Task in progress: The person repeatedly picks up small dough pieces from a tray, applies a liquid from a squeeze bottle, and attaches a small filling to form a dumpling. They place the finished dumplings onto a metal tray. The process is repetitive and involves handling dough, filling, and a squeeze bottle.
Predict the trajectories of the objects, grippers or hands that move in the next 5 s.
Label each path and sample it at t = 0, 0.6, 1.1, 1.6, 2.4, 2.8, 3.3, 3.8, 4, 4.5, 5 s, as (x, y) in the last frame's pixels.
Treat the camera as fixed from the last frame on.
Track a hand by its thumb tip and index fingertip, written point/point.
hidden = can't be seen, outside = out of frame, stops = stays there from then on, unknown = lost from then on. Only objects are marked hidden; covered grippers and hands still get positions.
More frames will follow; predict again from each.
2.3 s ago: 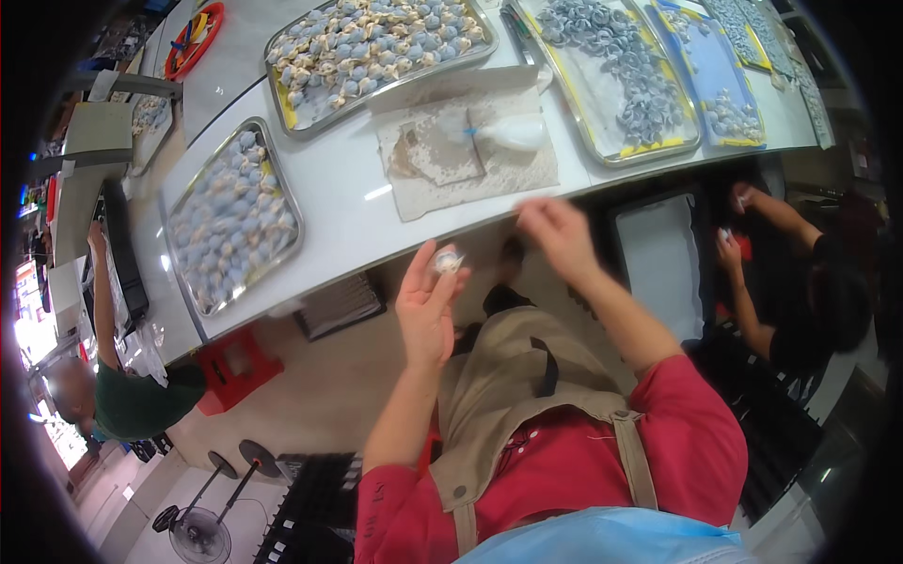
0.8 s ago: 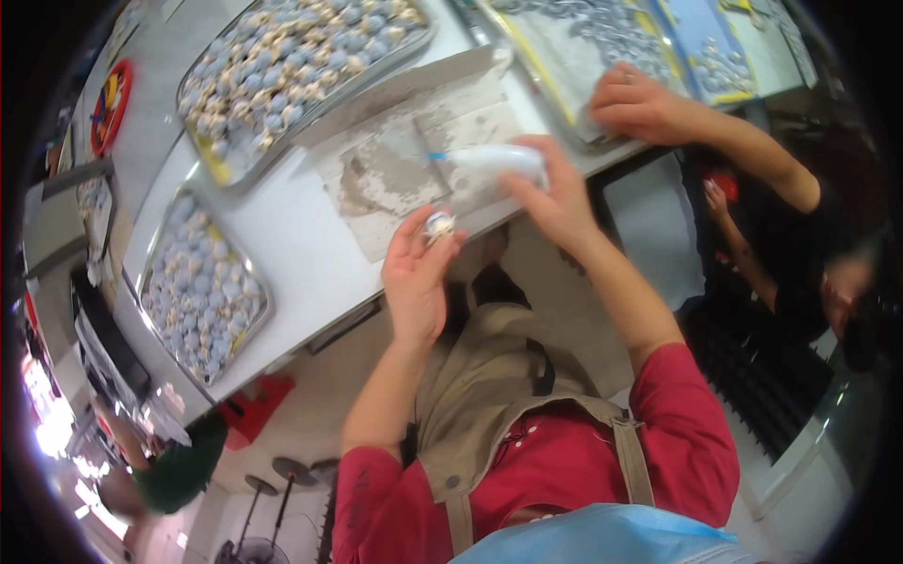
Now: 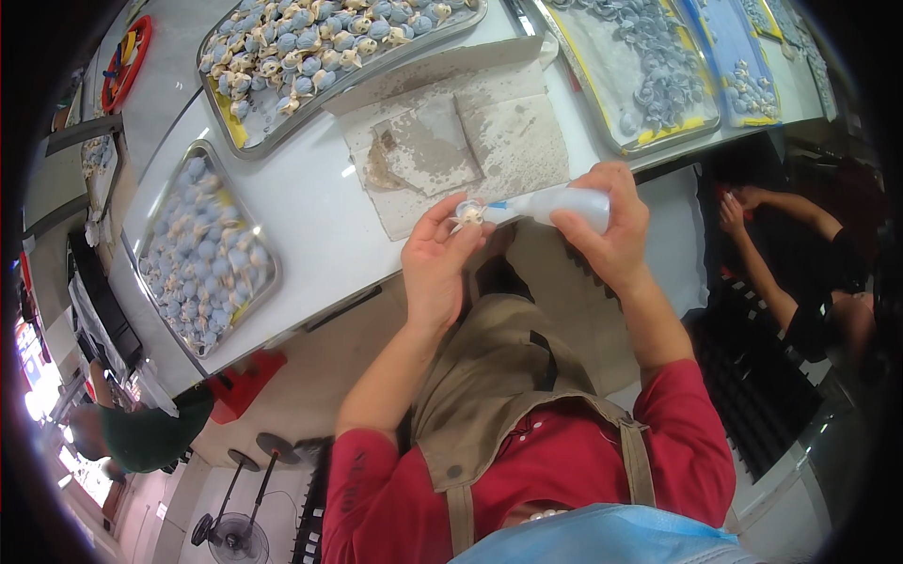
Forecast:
small cream and blue figurine head: (470, 214) (464, 214) (467, 213) (477, 210) (536, 199) (552, 198) (552, 200) (567, 177) (573, 177) (572, 187) (567, 191)
white squeeze bottle with blue tip: (567, 209) (563, 204) (562, 200) (514, 123) (515, 107) stops
small blue shell piece: hidden hidden hidden hidden hidden hidden (610, 108) (603, 157) (589, 169) (575, 187) (568, 191)
left hand: (474, 227)/(461, 196) (473, 228)/(455, 194) (477, 228)/(460, 193) (479, 223)/(468, 192) (540, 213)/(529, 182) (554, 211)/(544, 180) (556, 211)/(543, 182) (579, 197)/(559, 161) (588, 199)/(568, 158) (583, 205)/(565, 167) (572, 209)/(554, 172)
right hand: (555, 212)/(576, 191) (553, 208)/(571, 185) (555, 201)/(570, 180) (525, 116)/(530, 114) (626, 128)/(612, 107) (629, 119)/(617, 96) (628, 109)/(612, 98) (622, 156)/(617, 140) (609, 178)/(606, 160) (597, 202)/(603, 184) (590, 206)/(600, 187)

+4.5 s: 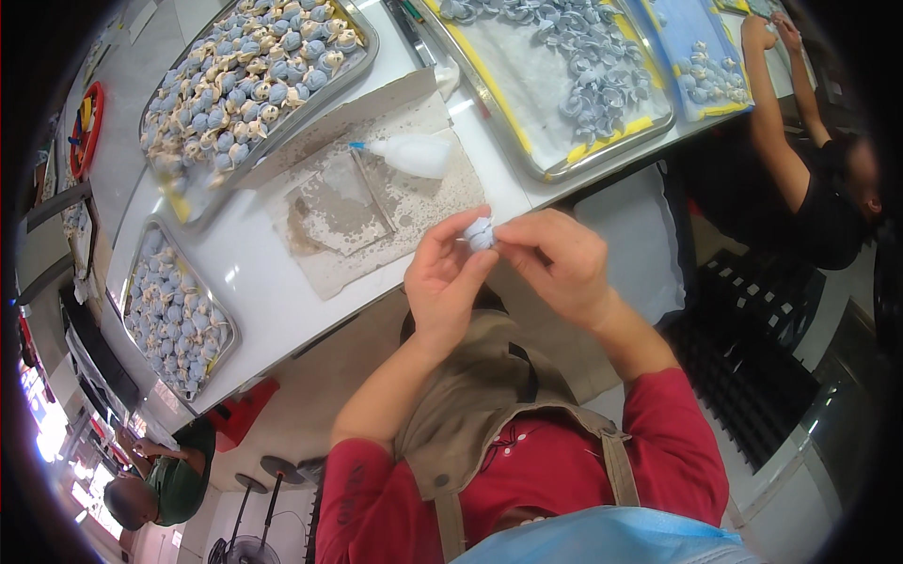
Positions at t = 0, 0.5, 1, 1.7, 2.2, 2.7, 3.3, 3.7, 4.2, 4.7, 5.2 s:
small cream and blue figurine head: (478, 235) (468, 244) (456, 250) (414, 234) (432, 235) (443, 233) (437, 237) (437, 236) (432, 233) (446, 242) (434, 242)
small blue shell piece: (481, 234) (469, 244) (457, 250) (414, 236) (434, 238) (444, 234) (439, 239) (436, 237) (432, 234) (448, 244) (434, 244)
crumpled white tissue: (447, 76) (447, 76) (447, 76) (443, 90) (441, 214) (466, 200) (454, 227) (461, 225) (476, 193) (463, 224) (466, 232)
left hand: (490, 254)/(472, 212) (475, 262)/(456, 222) (472, 272)/(444, 226) (403, 247)/(408, 203) (427, 244)/(398, 196) (436, 244)/(401, 190) (435, 243)/(393, 185) (437, 245)/(387, 185) (415, 235)/(392, 184) (429, 240)/(412, 189) (422, 247)/(389, 195)
right hand: (510, 245)/(509, 229) (497, 255)/(499, 238) (490, 265)/(491, 250) (470, 90)/(470, 79) (448, 215)/(444, 205) (460, 195)/(448, 197) (452, 228)/(433, 220) (450, 229)/(434, 227) (473, 186)/(448, 182) (462, 215)/(438, 209) (452, 243)/(446, 225)

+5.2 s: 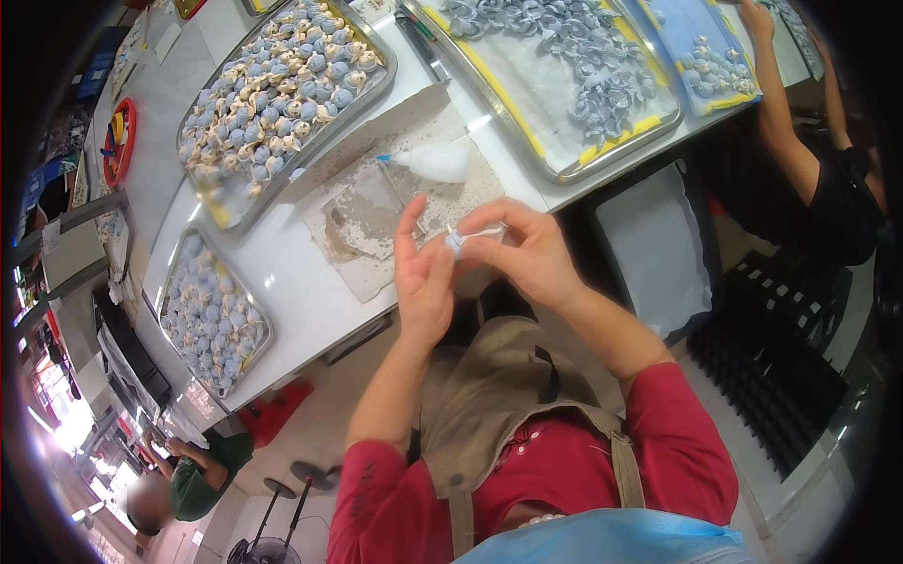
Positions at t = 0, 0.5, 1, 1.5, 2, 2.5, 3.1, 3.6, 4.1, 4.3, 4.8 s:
small blue shell piece: (456, 244) (454, 247) (454, 241) (455, 237) (464, 236) (467, 231) (472, 238) (465, 240) (467, 248) (470, 252) (504, 198)
crumpled white tissue: (485, 233) (488, 228) (480, 137) (496, 140) stops
left hand: (444, 246)/(414, 201) (443, 246)/(405, 194) (441, 246)/(426, 195) (455, 250)/(444, 214) (466, 256)/(449, 221) (454, 242)/(446, 220) (468, 260)/(461, 222) (465, 263)/(460, 225) (463, 264)/(458, 232) (464, 266)/(461, 235) (436, 251)/(445, 219)
right hand: (472, 243)/(466, 227) (474, 232)/(466, 222) (496, 133)/(493, 121) (479, 253)/(477, 210) (481, 249)/(472, 218) (478, 248)/(485, 217) (484, 252)/(482, 218) (477, 256)/(473, 221) (481, 260)/(477, 229) (482, 265)/(477, 233) (507, 218)/(501, 181)

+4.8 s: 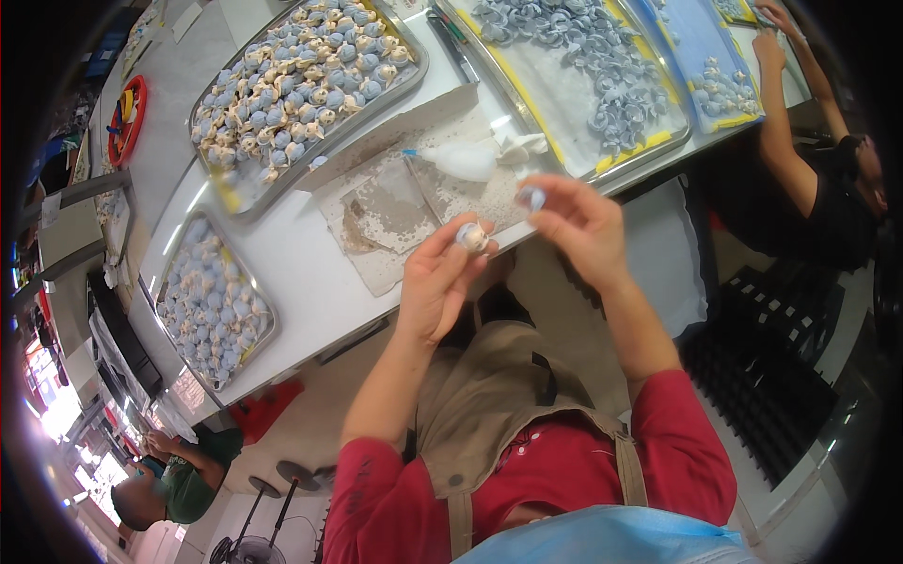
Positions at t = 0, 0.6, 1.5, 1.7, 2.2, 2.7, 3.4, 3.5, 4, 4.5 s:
small cream and blue figurine head: (473, 237) (462, 237) (468, 250) (469, 253) (475, 254) (483, 242) (493, 240) (496, 234) (484, 234) (284, 209)
small blue shell piece: (531, 199) (511, 121) (504, 124) stops
left hand: (459, 246)/(468, 216) (442, 240)/(461, 212) (450, 249)/(461, 223) (449, 249)/(459, 232) (453, 246)/(461, 235) (466, 227)/(477, 219) (475, 229)/(485, 216) (477, 237)/(485, 210) (472, 251)/(473, 205) (271, 225)/(267, 196)
right hand: (533, 218)/(529, 182) (505, 133)/(508, 109) (504, 251)/(498, 231) (497, 261)/(498, 247) (503, 258)/(510, 254) (500, 259)/(514, 252) (509, 257)/(519, 249) (509, 254)/(518, 246) (500, 254)/(511, 246) (444, 263)/(444, 247)

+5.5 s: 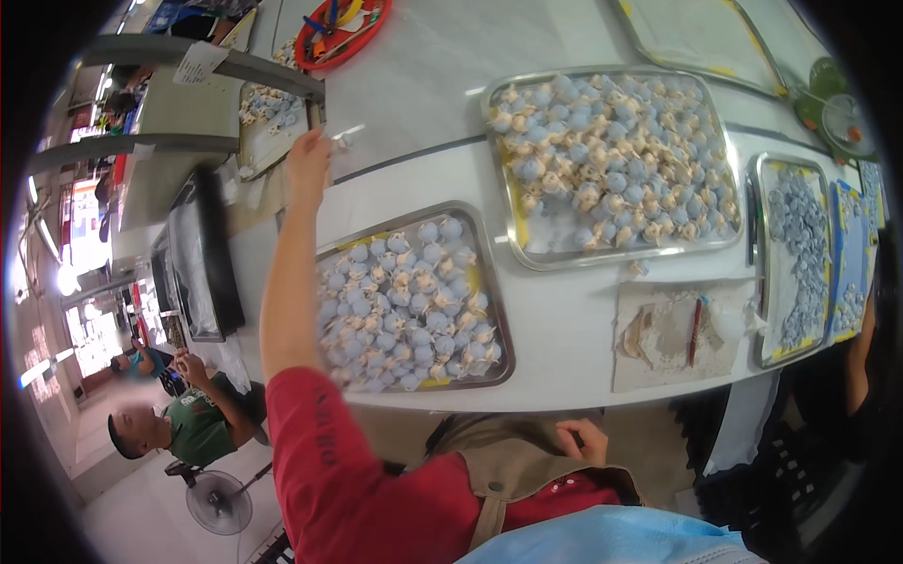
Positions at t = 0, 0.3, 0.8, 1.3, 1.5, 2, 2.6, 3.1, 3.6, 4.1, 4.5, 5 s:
red plastic stool: hidden (615, 473) (556, 481) (545, 469) (556, 463) (634, 405) (653, 401) (669, 396) stops
left hand: (330, 137)/(326, 130) (479, 349)/(490, 345) (603, 405)/(608, 403) (597, 405)/(607, 406) (600, 413)/(608, 415) (600, 414)/(620, 409) (601, 386)/(616, 384) (597, 397)/(620, 394) (605, 398)/(626, 394) (666, 367)/(675, 368) (661, 370)/(664, 373) (647, 374)/(652, 373)
right hand: (560, 433)/(563, 426) (604, 437)/(599, 443) (533, 485)/(541, 480) (529, 482)/(538, 480) (537, 471)/(543, 467) (618, 380)/(620, 373) (656, 352)/(660, 344) (661, 340)/(665, 329) (669, 328)/(673, 317) (687, 293)/(688, 283) (675, 269)/(675, 260) (676, 255)/(674, 249)

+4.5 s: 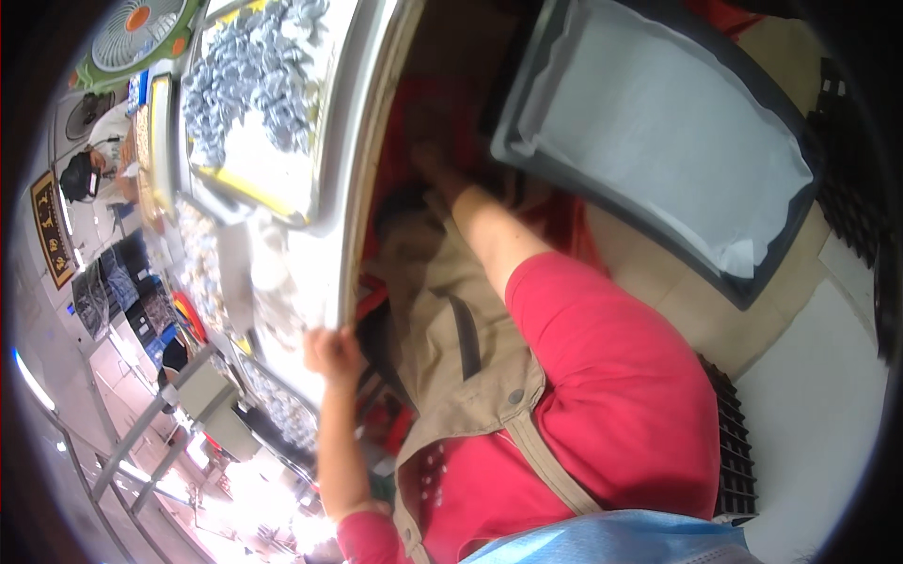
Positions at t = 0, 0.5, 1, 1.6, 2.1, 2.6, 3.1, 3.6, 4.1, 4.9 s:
red plastic stool: (427, 127) (435, 113) (447, 87) hidden hidden hidden hidden hidden hidden hidden
left hand: (343, 324)/(333, 331) (347, 335)/(332, 339) (346, 333)/(332, 338) (357, 337)/(341, 341) (362, 336)/(346, 341) (340, 316)/(333, 322) (392, 405)/(395, 400) (402, 380)/(401, 378) (401, 382)/(400, 381) (471, 388)/(474, 384)
right hand: (410, 158)/(411, 148) (400, 149)/(402, 142) (406, 113)/(410, 109) (405, 84)/(408, 81) (410, 80)/(413, 78) (458, 143)/(460, 139) (616, 228)/(624, 219) (604, 176)/(610, 160) (524, 172)/(523, 150) (567, 200)/(574, 195)

